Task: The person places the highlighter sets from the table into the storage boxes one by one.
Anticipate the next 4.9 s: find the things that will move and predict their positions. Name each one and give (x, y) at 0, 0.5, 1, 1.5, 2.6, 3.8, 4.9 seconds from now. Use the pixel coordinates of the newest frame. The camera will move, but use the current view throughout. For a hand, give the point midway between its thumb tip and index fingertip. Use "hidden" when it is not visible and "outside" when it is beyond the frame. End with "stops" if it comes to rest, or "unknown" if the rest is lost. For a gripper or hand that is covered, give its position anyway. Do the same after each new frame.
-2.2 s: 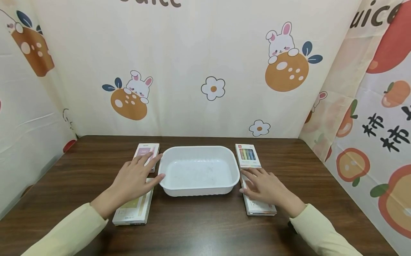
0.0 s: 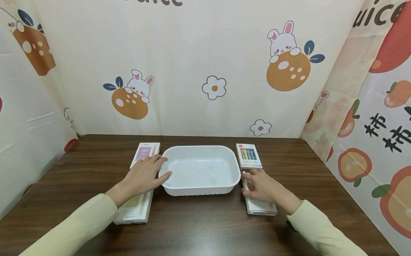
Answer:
white and orange highlighter box: (259, 194) (260, 189) (261, 181) (258, 172) (230, 163) (220, 169) (217, 171)
right hand: (242, 185) (244, 181) (245, 173) (241, 162) (213, 155) (203, 161) (202, 168)

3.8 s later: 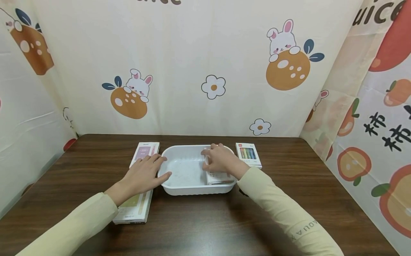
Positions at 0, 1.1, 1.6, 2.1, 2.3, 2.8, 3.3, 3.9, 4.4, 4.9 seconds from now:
right hand: (202, 161) (201, 168) (200, 168) (202, 165) (203, 162) (208, 155) (218, 150) (236, 145) (241, 149) (240, 152)

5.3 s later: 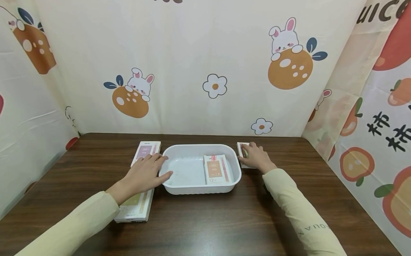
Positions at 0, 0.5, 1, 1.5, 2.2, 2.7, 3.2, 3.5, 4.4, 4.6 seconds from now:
white box with multicolored highlighters: (249, 155) (249, 155) (250, 153) (252, 149) (247, 148) (239, 151) (228, 157) (222, 160) (218, 167) (218, 167)
right hand: (241, 152) (240, 152) (242, 150) (245, 146) (241, 144) (230, 149) (218, 156) (212, 158) (207, 164) (207, 165)

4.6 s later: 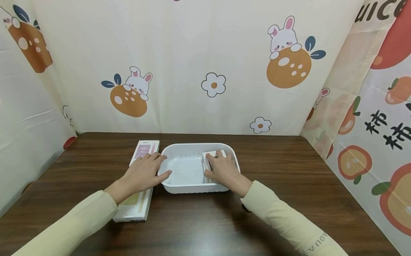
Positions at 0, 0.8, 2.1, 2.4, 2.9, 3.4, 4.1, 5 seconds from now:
right hand: (206, 164) (207, 164) (227, 157) (229, 159) stops

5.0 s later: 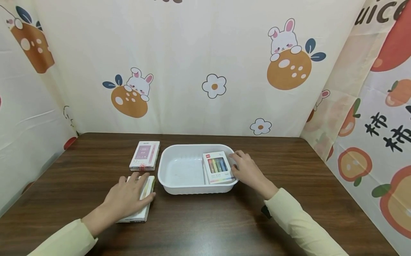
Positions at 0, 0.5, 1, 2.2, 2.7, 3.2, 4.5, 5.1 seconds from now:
white and yellow highlighter box: (136, 198) (136, 198) (136, 197) (135, 181) (139, 172) (152, 166) (179, 159) (182, 165)
left hand: (150, 186) (149, 185) (148, 185) (148, 169) (153, 160) (164, 155) (192, 148) (194, 154)

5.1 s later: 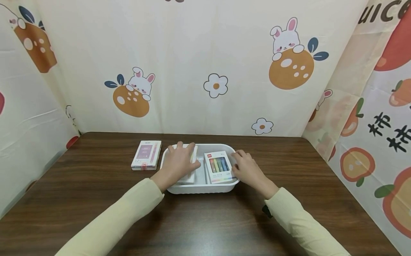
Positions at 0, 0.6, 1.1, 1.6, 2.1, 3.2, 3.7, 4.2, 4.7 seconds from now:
left hand: (196, 154) (196, 161) (194, 164) (194, 164) (194, 164) (193, 158) (182, 150) (166, 142) (156, 145)

